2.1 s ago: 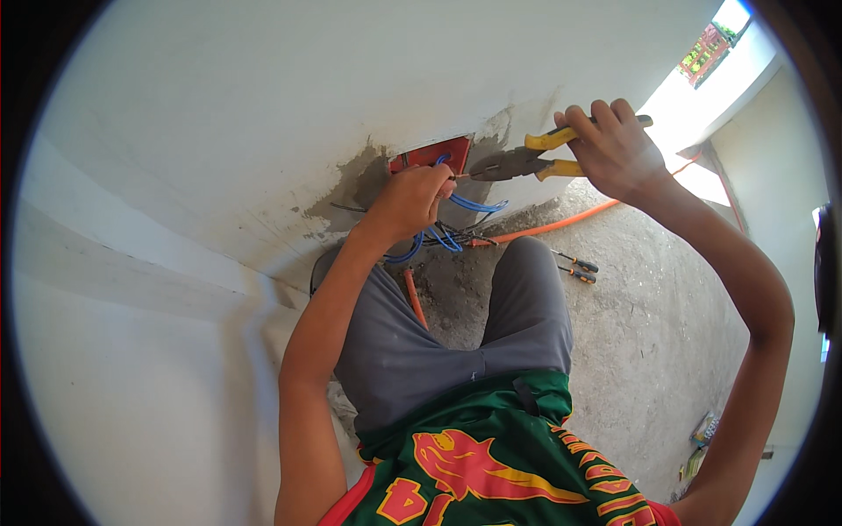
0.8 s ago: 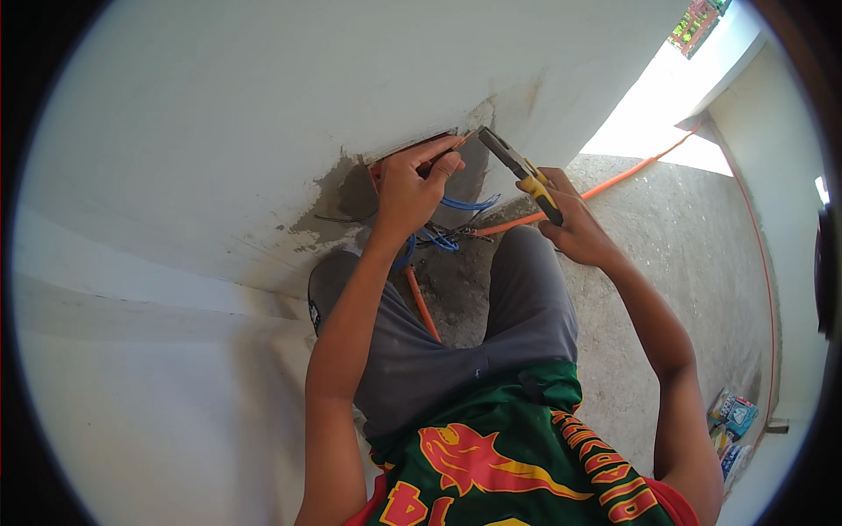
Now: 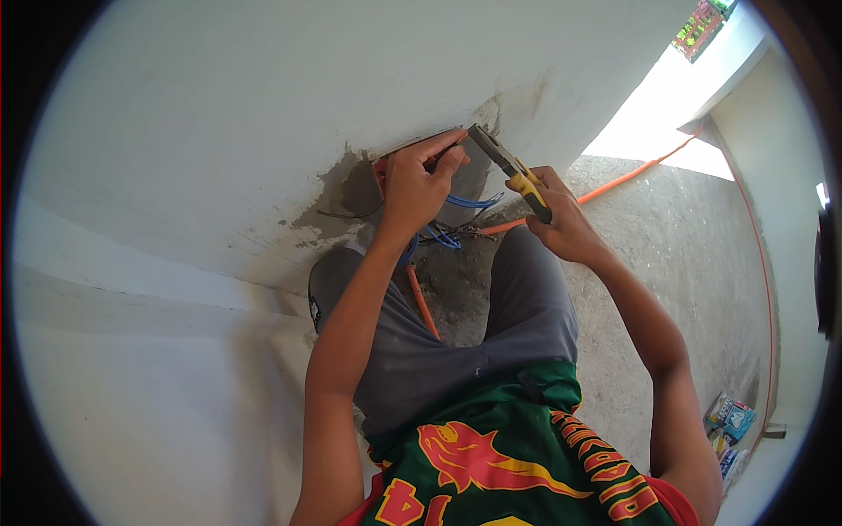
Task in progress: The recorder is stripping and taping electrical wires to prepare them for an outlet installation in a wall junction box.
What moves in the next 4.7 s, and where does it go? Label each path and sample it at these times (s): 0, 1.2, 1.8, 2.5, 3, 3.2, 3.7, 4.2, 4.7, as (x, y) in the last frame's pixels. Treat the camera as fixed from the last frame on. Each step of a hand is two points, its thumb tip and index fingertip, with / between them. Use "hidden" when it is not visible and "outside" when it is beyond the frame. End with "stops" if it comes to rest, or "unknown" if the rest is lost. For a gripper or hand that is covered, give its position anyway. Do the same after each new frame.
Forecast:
yellow-handled pliers: (513, 172) (542, 188) (508, 204) (511, 202) (505, 198) (510, 195) (554, 191) (537, 169) (530, 167)
black wires with twisted copper ends: (447, 149) (450, 151) (448, 160) (449, 159) (447, 161) (449, 161) (451, 189) stops
left hand: (462, 148)/(459, 131) (456, 154)/(462, 140) (455, 160)/(461, 147) (454, 162)/(460, 146) (454, 160)/(456, 145) (453, 161)/(453, 145) (475, 195)/(468, 181) (469, 202)/(465, 189) (466, 204)/(463, 184)
right hand: (538, 219)/(513, 183) (556, 238)/(530, 207) (538, 250)/(507, 241) (540, 236)/(532, 246) (518, 231)/(512, 237) (516, 230)/(510, 228) (597, 222)/(561, 195) (608, 175)/(550, 159) (605, 164)/(545, 154)

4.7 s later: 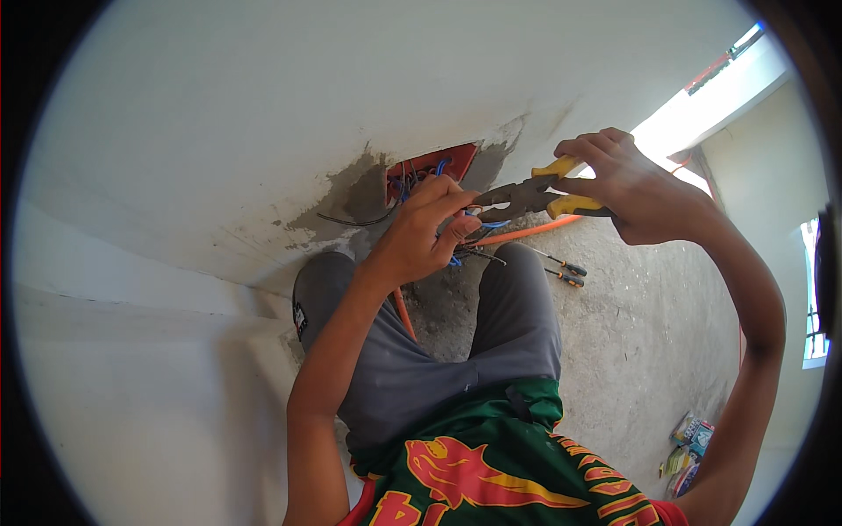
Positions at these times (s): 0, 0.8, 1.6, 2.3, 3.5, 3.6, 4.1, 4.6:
yellow-handled pliers: (546, 192) (547, 187) (509, 230) (507, 220) (546, 217) (546, 219) stops
left hand: (480, 223)/(477, 201) (465, 213)/(480, 192) (450, 213)/(465, 197) (441, 213)/(462, 196) (451, 224)/(469, 211) (456, 225)/(470, 213) stops
right hand: (620, 199)/(563, 181) (610, 193)/(573, 174) (514, 261)/(504, 229) (521, 246)/(505, 218) (590, 225)/(568, 209) (588, 227)/(567, 211) (592, 233)/(564, 214) (602, 246)/(568, 224)

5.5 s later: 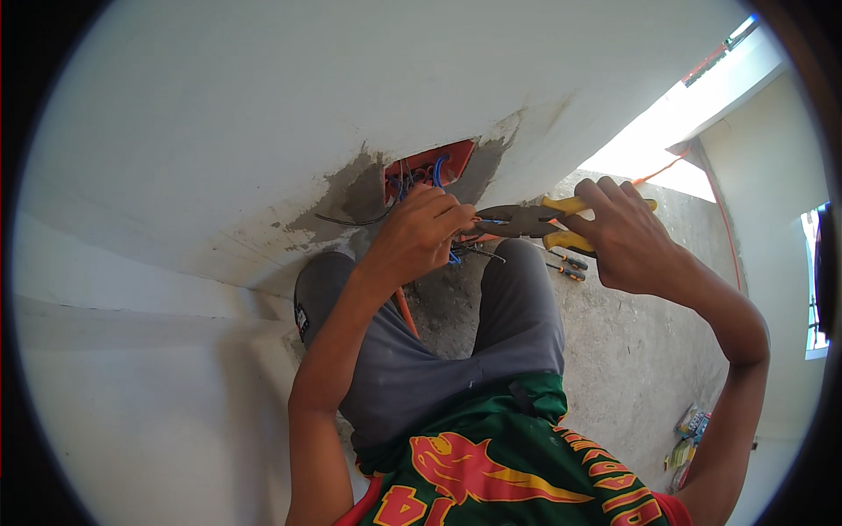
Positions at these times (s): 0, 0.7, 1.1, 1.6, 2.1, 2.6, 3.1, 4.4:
yellow-handled pliers: (545, 222) (593, 269) (576, 358) (574, 372) stops
roll of black electrical tape: hidden hidden hidden (502, 283) (518, 264) (536, 242) (513, 173) (494, 176)
black wires with twisted copper ends: (472, 218) (447, 210) (406, 199) (374, 172) (437, 210) (426, 187) (472, 171) (456, 160)
left hand: (458, 225)/(469, 214) (454, 222)/(461, 212) (398, 200)/(416, 188) (368, 165)/(392, 161) (448, 220)/(432, 150) (416, 210)/(436, 181) (463, 187)/(470, 164) (456, 177)/(460, 159)
right hand: (601, 240)/(573, 219) (589, 299)/(591, 292) (563, 372)/(571, 365) (552, 368)/(561, 360) (501, 286)/(501, 281) (540, 246)/(535, 245) (525, 190)/(519, 180) (502, 200)/(502, 186)

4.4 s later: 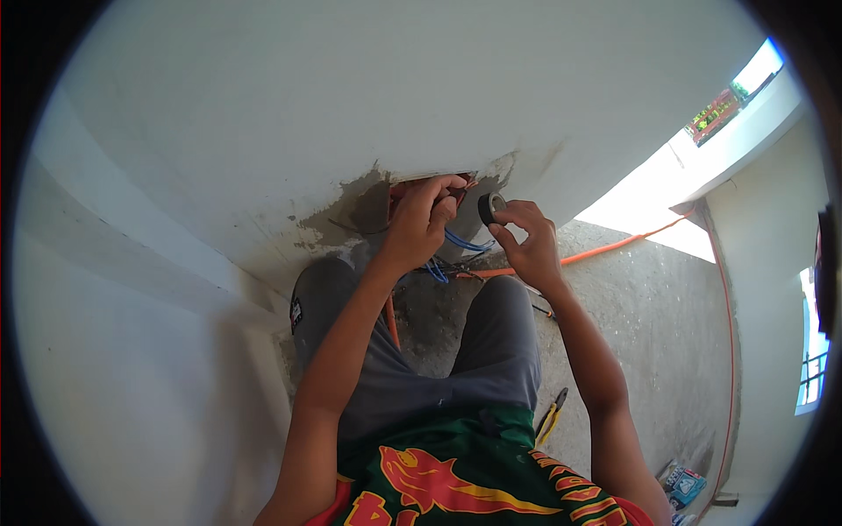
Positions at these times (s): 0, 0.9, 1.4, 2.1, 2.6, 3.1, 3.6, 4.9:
roll of black electrical tape: (489, 209) (480, 220) (467, 209) (474, 211) (481, 248) (476, 203) (475, 209) (477, 240)
black wires with twisted copper ends: (457, 189) (452, 199) (445, 207) (458, 204) (463, 210) (456, 214) (453, 206) (450, 211)
left hand: (454, 204)/(460, 190) (444, 208)/(452, 190) (449, 208)/(451, 170) (458, 208)/(468, 186) (452, 214)/(467, 203) (444, 219)/(446, 208) (451, 222)/(454, 204) (434, 222)/(447, 206)
right hand: (493, 231)/(495, 218) (483, 243)/(486, 230) (471, 230)/(470, 213) (481, 234)/(482, 217) (481, 251)/(479, 240) (491, 243)/(469, 222) (494, 245)/(469, 208) (472, 253)/(474, 253)

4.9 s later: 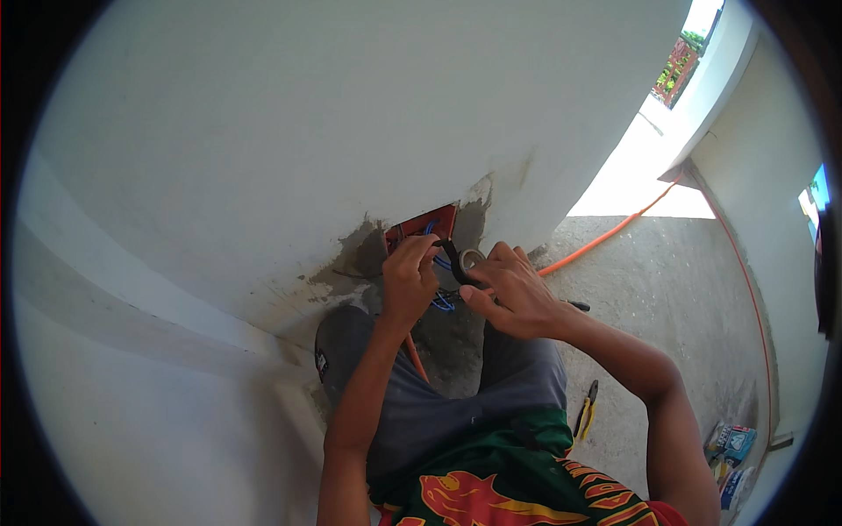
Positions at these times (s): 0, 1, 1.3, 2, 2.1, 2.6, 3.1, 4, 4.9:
roll of black electrical tape: (468, 266) (479, 257) (470, 218) (442, 233) (441, 229) (446, 240) (455, 245) (443, 246) (421, 226)
black wires with twisted copper ends: (439, 243) (441, 241) (430, 237) (428, 219) (426, 217) (427, 229) (437, 230) (431, 235) (433, 243)
left hand: (428, 257)/(436, 239) (427, 250)/(437, 235) (424, 250)/(433, 233) (428, 226)/(428, 219) (424, 224)/(425, 218) (438, 232)/(426, 225) (434, 231)/(429, 225) (424, 230)/(430, 226) (437, 245)/(436, 236)
right hand: (465, 280)/(469, 278) (474, 265)/(487, 262) (469, 261)/(479, 240) (449, 254)/(453, 240) (451, 253)/(451, 235) (449, 259)/(448, 247) (447, 260)/(457, 251) (434, 249)/(444, 250) (449, 252)/(436, 242)

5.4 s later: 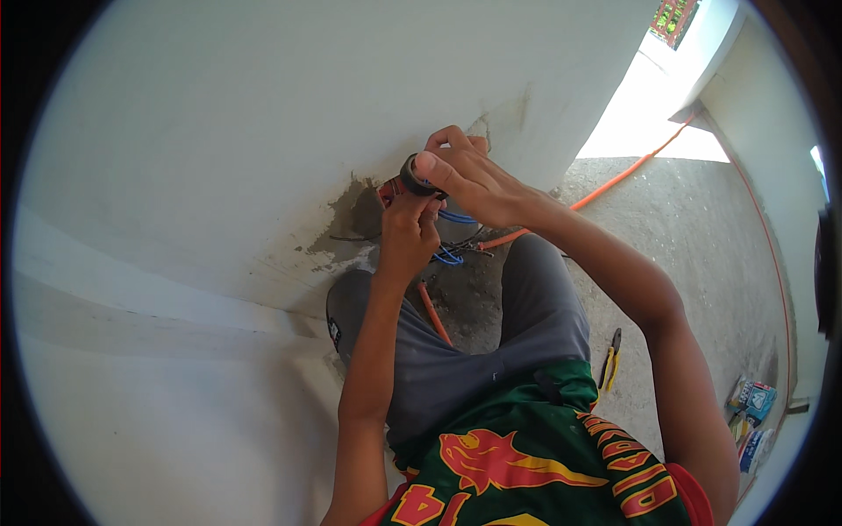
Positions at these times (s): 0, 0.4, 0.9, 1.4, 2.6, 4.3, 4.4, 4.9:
roll of black electrical tape: (421, 175) (440, 171) (447, 188) (443, 182) (438, 176) hidden hidden (453, 179)
black wires with twisted copper ends: (439, 197) (441, 196) (429, 177) (422, 180) (439, 195) hidden hidden (464, 199)
left hand: (433, 199)/(434, 193) (431, 198)/(435, 200) (429, 188)/(426, 167) (413, 176)/(419, 178) (449, 208)/(450, 198) (423, 191)/(425, 195) (442, 186)/(436, 179) (444, 211)/(449, 200)
right hand: (422, 172)/(424, 187) (435, 160)/(437, 180) (433, 214)/(443, 202) (431, 197)/(439, 196) (460, 196)/(450, 190) (439, 208)/(445, 208) (452, 189)/(455, 187) (493, 181)/(463, 179)

